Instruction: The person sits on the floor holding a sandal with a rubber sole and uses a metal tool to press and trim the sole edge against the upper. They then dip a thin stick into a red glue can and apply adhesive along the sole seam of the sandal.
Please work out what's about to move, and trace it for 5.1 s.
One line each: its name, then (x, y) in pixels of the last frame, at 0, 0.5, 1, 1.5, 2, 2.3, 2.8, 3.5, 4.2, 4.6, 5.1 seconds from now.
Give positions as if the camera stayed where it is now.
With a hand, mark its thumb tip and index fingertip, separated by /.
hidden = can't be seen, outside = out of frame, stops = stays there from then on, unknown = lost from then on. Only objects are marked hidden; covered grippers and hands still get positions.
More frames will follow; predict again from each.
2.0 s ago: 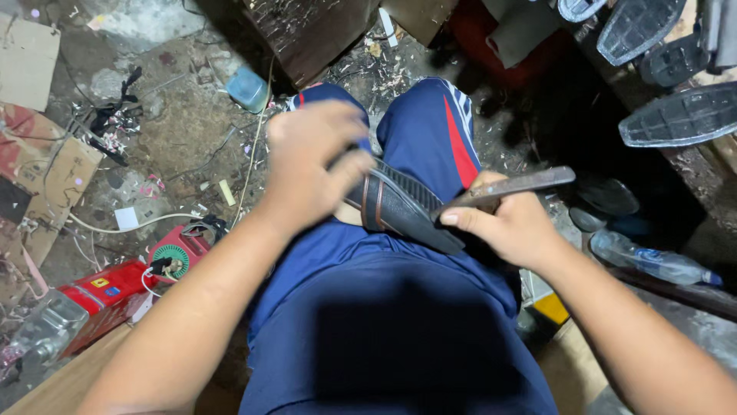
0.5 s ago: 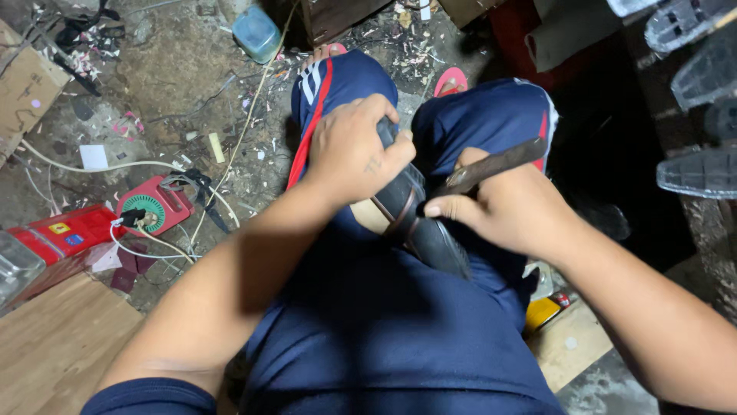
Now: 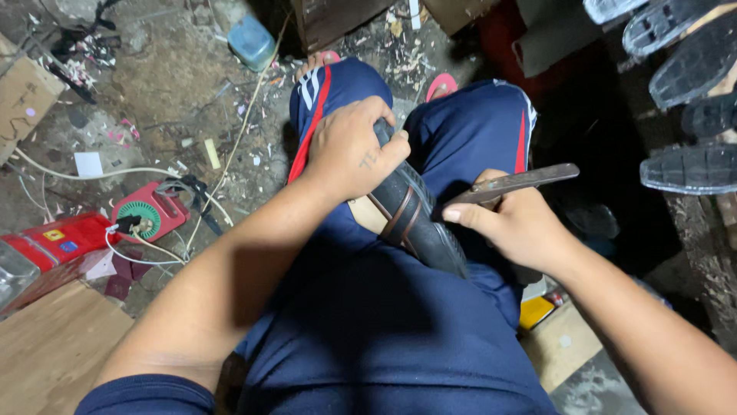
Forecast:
black sandal with brown-trimmed strap and ribbed sole: (401, 207) (391, 220) (415, 200) (418, 206) (412, 204) (413, 204) (412, 202) (411, 198) (409, 206) (412, 191) (439, 130)
metal cobbler's hammer with wooden handle: (497, 188) (506, 271) (507, 189) (507, 266) (505, 202) (523, 246) (503, 201) (492, 185) (459, 146) (509, 156) (545, 205)
left hand: (404, 138)/(387, 122) (394, 154)/(375, 140) (424, 136)/(402, 124) (425, 136)/(400, 129) (419, 138)/(400, 127) (414, 142)/(398, 124) (412, 145)/(397, 127) (410, 141)/(397, 122) (414, 151)/(403, 132) (420, 140)/(399, 121) (388, 119)/(371, 83)
right hand: (445, 217)/(455, 217) (452, 276)/(482, 275) (449, 215)/(474, 209) (481, 259)/(499, 250) (457, 223)/(468, 219) (475, 264)/(501, 261) (451, 226)/(478, 223) (442, 209)/(468, 206) (429, 203)/(437, 177) (465, 175)/(481, 171) (488, 237)/(492, 226)

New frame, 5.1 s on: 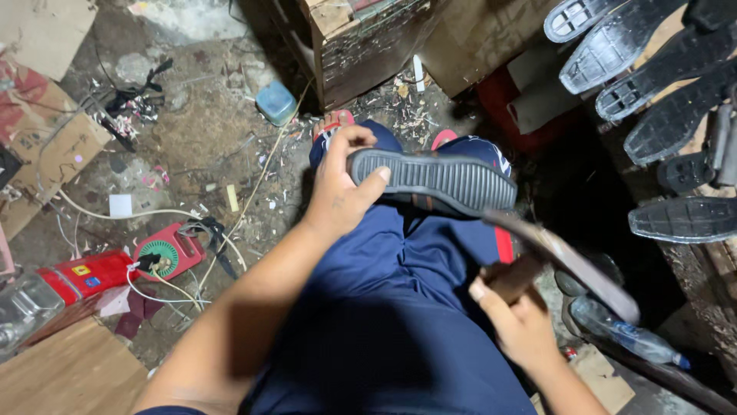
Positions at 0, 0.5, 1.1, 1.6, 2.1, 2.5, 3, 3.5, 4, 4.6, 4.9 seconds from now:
black sandal with brown-trimmed strap and ribbed sole: (431, 183) (441, 173) (439, 178) (438, 171) (443, 177) (440, 178) (446, 174) (441, 182) (447, 185) (452, 192) (455, 198)
metal cobbler's hammer with wooden handle: (534, 256) (461, 200) (696, 347) (489, 219) (456, 201) (461, 209) (727, 393) (508, 246) outside (583, 237) (547, 218)
left hand: (383, 172)/(369, 140) (392, 156)/(379, 140) (386, 166)/(374, 149) (385, 163)/(376, 150) (391, 170)/(392, 142) (394, 208)/(394, 154) (414, 165)/(421, 146) (410, 174)/(414, 159) (443, 180)/(495, 156) (434, 184)/(492, 162) (436, 188)/(491, 165)
right hand: (481, 286)/(485, 276) (476, 256)/(494, 230) (504, 262)/(520, 246) (480, 257)/(501, 254) (467, 264)/(484, 262) (445, 262)/(455, 252) (599, 311)/(631, 271) (497, 283)/(520, 272) (694, 334)/(652, 312) (550, 289)/(565, 285) (526, 266)/(542, 255)

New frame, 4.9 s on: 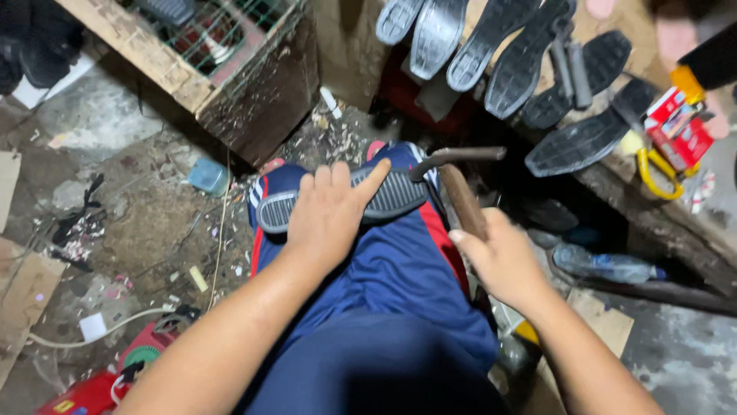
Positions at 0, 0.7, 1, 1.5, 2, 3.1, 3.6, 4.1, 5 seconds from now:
black sandal with brown-trimmed strap and ribbed sole: (368, 198) (343, 199) (342, 196) (339, 198) (338, 192) (343, 192) (299, 245) (315, 253) (312, 245)
metal cobbler's hammer with wooden handle: (458, 184) (616, 171) (450, 173) (451, 196) (591, 275) (541, 273) (446, 219) (372, 189) (365, 197)
left hand: (348, 196)/(387, 158) (321, 237)/(305, 200) (324, 235)/(309, 197) (315, 236)/(302, 196) (301, 229)/(280, 188) (310, 228)/(289, 182) (276, 193)/(273, 170) (301, 194)/(301, 189) (297, 193)/(300, 185)
right hand: (457, 234)/(470, 219) (505, 226)/(488, 227) (426, 245)/(435, 224) (445, 246)/(459, 226) (471, 271)/(454, 240) (403, 273)/(413, 249) (431, 247)/(419, 217) (356, 205)/(360, 206) (347, 206)/(358, 211)

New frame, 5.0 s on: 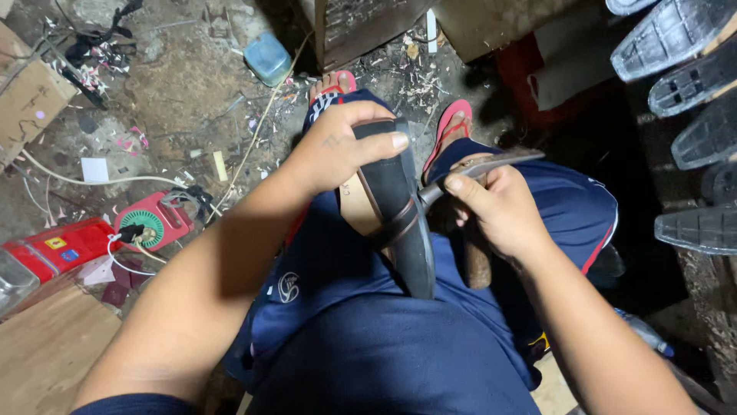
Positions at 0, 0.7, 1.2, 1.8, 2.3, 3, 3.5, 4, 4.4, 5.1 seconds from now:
black sandal with brown-trimmed strap and ribbed sole: (391, 205) (390, 201) (400, 209) (416, 215) (419, 218) (418, 218) (466, 201) (453, 156) (420, 132) (406, 130)
metal cobbler's hammer with wooden handle: (472, 179) (476, 183) (491, 155) (518, 213) (514, 194) (528, 191) (580, 276) (525, 270) (482, 265) (495, 212)
left hand: (405, 142)/(403, 130) (417, 136)/(411, 121) (411, 123)/(408, 151) (422, 122)/(433, 150) (438, 144)/(437, 170) (429, 164)/(436, 177) (414, 135)/(447, 143) (437, 174)/(431, 135) (411, 169)/(384, 108) (404, 172)/(372, 109)
right hand: (449, 180)/(452, 188) (423, 214)/(455, 217) (452, 164)/(472, 149) (464, 205)/(497, 198) (461, 197)/(483, 174) (472, 201)/(497, 190) (496, 269)/(532, 257) (470, 263)/(488, 259) (432, 248)/(453, 250) (451, 207)/(470, 212)

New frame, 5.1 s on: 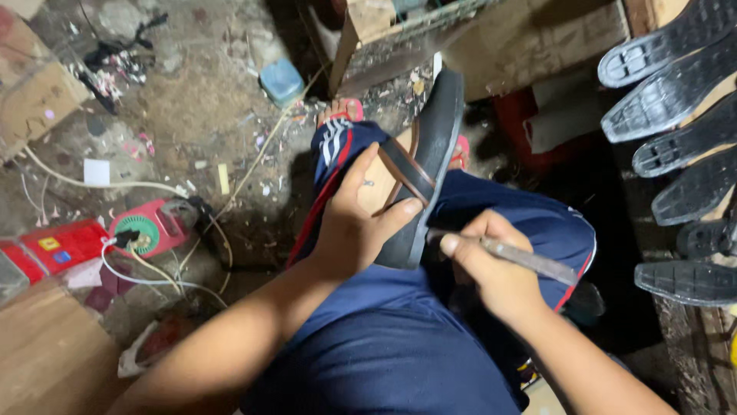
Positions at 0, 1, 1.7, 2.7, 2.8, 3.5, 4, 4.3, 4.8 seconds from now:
black sandal with brown-trimmed strap and ribbed sole: (418, 167) (411, 185) (389, 155) (382, 234) (381, 232) (391, 227) (392, 247) (392, 246) (397, 243)
metal cobbler's hammer with wooden handle: (493, 248) (478, 251) (471, 217) (478, 266) (475, 259) (469, 246) (493, 288) (485, 261) (475, 261)
left hand: (414, 206)/(387, 144) (402, 200)/(382, 154) (392, 186)/(354, 137) (404, 165)/(383, 144) (405, 160)/(379, 129) (414, 156)/(361, 123) (411, 190)/(400, 162) (424, 185)/(407, 161) (440, 191)/(417, 143)
right hand: (452, 240)/(469, 246) (434, 247)/(463, 241) (434, 213)/(453, 202) (438, 284)/(452, 270) (437, 275)/(454, 265) (424, 266)/(451, 261) (448, 300)/(466, 290) (444, 273)/(459, 263) (423, 282)/(446, 264)

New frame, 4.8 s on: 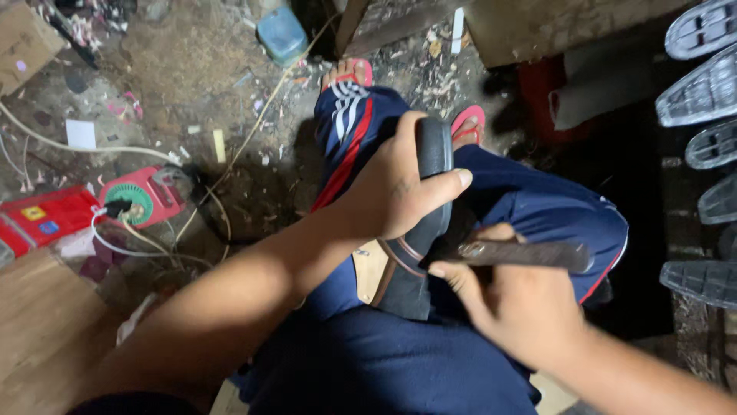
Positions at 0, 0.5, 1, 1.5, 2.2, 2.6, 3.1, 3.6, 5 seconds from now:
black sandal with brown-trimmed strap and ribbed sole: (412, 231) (409, 227) (409, 222) (408, 225) (412, 213) (415, 219) (536, 265) (474, 265) (468, 221)
metal cobbler's hammer with wooden handle: (497, 252) (499, 269) (508, 239) (525, 213) (522, 148) (509, 82) outside (679, 313) (617, 293)
left hand: (466, 175)/(441, 116) (441, 165)/(437, 119) (444, 140)/(432, 107) (424, 97)/(432, 117) (428, 101)/(438, 138) (432, 95)/(448, 139) (549, 313)/(574, 218) (519, 316)/(566, 265) (470, 261)/(481, 178)
right hand: (438, 272)/(463, 253) (451, 275)/(473, 274) (451, 237)/(480, 234) (466, 222)/(493, 218) (461, 167)/(493, 163) (454, 124)/(465, 133) (614, 315)/(657, 307) (584, 304)/(623, 309) (593, 291)/(603, 283)

